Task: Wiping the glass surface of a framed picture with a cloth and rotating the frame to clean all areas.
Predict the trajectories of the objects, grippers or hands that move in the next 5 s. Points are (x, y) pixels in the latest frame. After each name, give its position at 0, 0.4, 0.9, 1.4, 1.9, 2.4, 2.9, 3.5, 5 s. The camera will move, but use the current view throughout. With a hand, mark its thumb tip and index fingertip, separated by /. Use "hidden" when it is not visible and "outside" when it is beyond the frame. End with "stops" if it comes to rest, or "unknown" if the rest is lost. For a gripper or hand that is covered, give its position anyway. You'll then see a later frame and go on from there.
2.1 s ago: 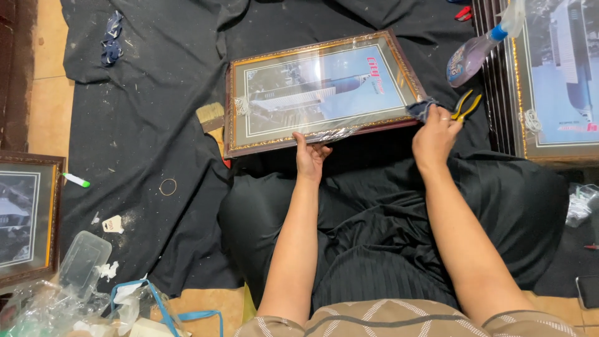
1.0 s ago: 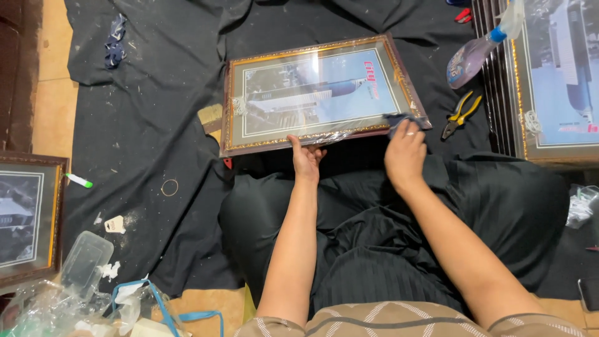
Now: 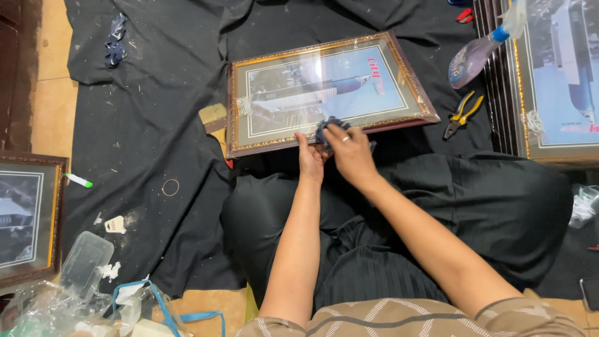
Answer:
gold-trimmed framed picture: (326, 94) (324, 94) (319, 93) (317, 93) (312, 95) (340, 96) (349, 86) (335, 84) (328, 81)
dark blue wiping cloth: (331, 130) (385, 117) (387, 119) (427, 98) (415, 111) (409, 131) (404, 152) (379, 163) (339, 149)
left hand: (292, 130)/(325, 138) (289, 132)/(321, 137) (283, 134)/(312, 137) (292, 127)/(308, 143) (303, 128)/(301, 131) (305, 127)/(305, 128) (287, 117)/(299, 108) (309, 147)/(342, 141) (303, 140)/(323, 134)
right hand: (338, 146)/(325, 131) (397, 133)/(391, 113) (391, 134)/(383, 122) (432, 102)/(429, 91) (401, 102)/(396, 104) (429, 98)/(414, 105) (407, 107)/(391, 110) (382, 110)/(375, 118) (350, 157)/(342, 151)

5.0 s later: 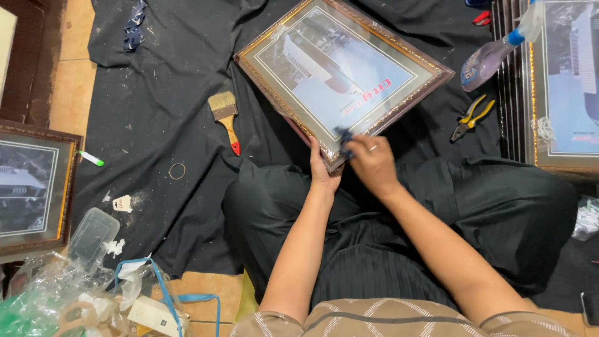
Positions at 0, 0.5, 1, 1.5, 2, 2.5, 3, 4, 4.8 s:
dark blue wiping cloth: (345, 142) (332, 153) (396, 101) (440, 69) (440, 74) (374, 120) (439, 75) (350, 135) (330, 154)
left hand: (310, 132)/(331, 128) (320, 138)/(334, 140) (321, 138)/(334, 138) (320, 139)/(331, 136) (321, 137)/(332, 135) (320, 137)/(331, 135) (318, 137)/(329, 134) (319, 134)/(332, 134) (321, 141)/(332, 142)
right hand: (356, 152)/(348, 145) (347, 164)/(337, 155) (401, 118)/(397, 108) (441, 88)/(438, 72) (442, 91)/(434, 78) (375, 141)/(369, 132) (449, 90)/(443, 82) (358, 149)/(358, 149) (342, 163)/(340, 162)

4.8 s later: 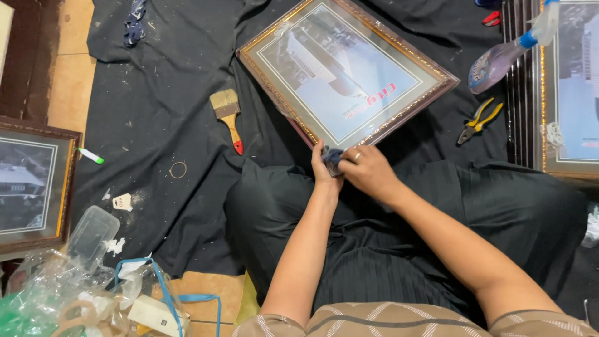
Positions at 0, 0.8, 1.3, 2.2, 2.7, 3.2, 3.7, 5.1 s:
dark blue wiping cloth: (332, 158) (450, 77) (443, 81) (438, 81) (402, 102) (366, 130) (344, 144) (377, 119)
right hand: (345, 168)/(342, 166) (444, 100)/(438, 87) (438, 102)/(435, 86) (434, 102)/(431, 89) (403, 119)/(398, 109) (362, 153)/(360, 143) (345, 168)/(341, 157) (382, 135)/(374, 122)

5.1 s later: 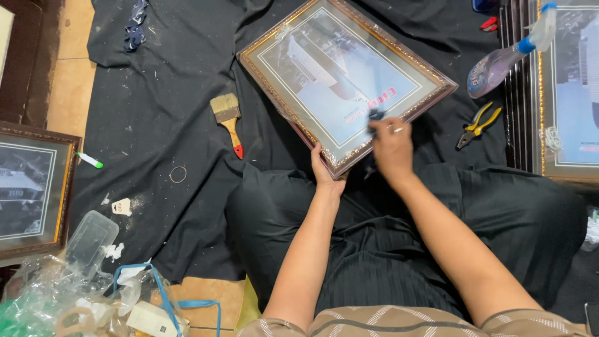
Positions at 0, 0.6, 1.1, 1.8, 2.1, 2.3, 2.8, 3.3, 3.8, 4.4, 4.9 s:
gold-trimmed framed picture: (342, 81) (340, 79) (342, 79) (343, 77) (346, 78) (347, 78) (347, 80) (348, 79) (352, 79) (388, 98) (386, 79)
dark blue wiping cloth: (375, 124) (338, 148) (405, 102) (424, 87) (371, 130) (365, 130) (442, 78) (358, 130) (453, 109) hidden hidden
left hand: (318, 143)/(334, 140) (316, 144)/(331, 141) (316, 143)/(331, 140) (318, 141)/(330, 137) (318, 141)/(330, 138) (318, 142)/(330, 139) (316, 142)/(329, 140) (317, 140)/(331, 137) (341, 146)/(332, 139) (324, 171)/(319, 154) (262, 115)/(303, 112)
right hand: (380, 139)/(373, 127) (348, 167)/(337, 157) (412, 113)/(407, 101) (430, 104)/(423, 94) (372, 140)/(366, 141) (375, 136)/(371, 135) (453, 88)/(449, 83) (368, 143)/(357, 140) (482, 82)/(472, 69) (466, 84)/(439, 95) (446, 89)/(431, 90)

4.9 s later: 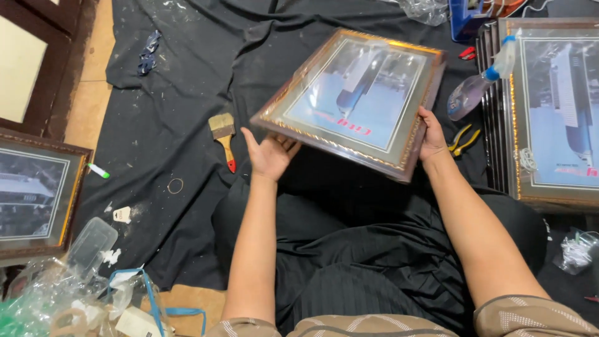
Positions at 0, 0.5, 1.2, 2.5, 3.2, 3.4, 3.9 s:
gold-trimmed framed picture: (358, 99) (349, 104) (328, 104) (326, 99) (326, 98) (325, 98) (321, 103)
dark blue wiping cloth: hidden (376, 166) (357, 141) (350, 130) (363, 111) (369, 109) (320, 129)
left hand: (240, 129)/(279, 127) (321, 155)/(329, 156) (276, 151)/(297, 150) (285, 142)/(301, 145) (288, 141)/(305, 146) (286, 141)/(307, 146) (296, 151)/(301, 147)
right hand: (418, 109)/(405, 109) (386, 124)/(374, 126) (368, 121)/(364, 114) (362, 120)/(361, 112) (346, 126)/(348, 111) (351, 128)/(355, 112) (319, 157)/(317, 136)

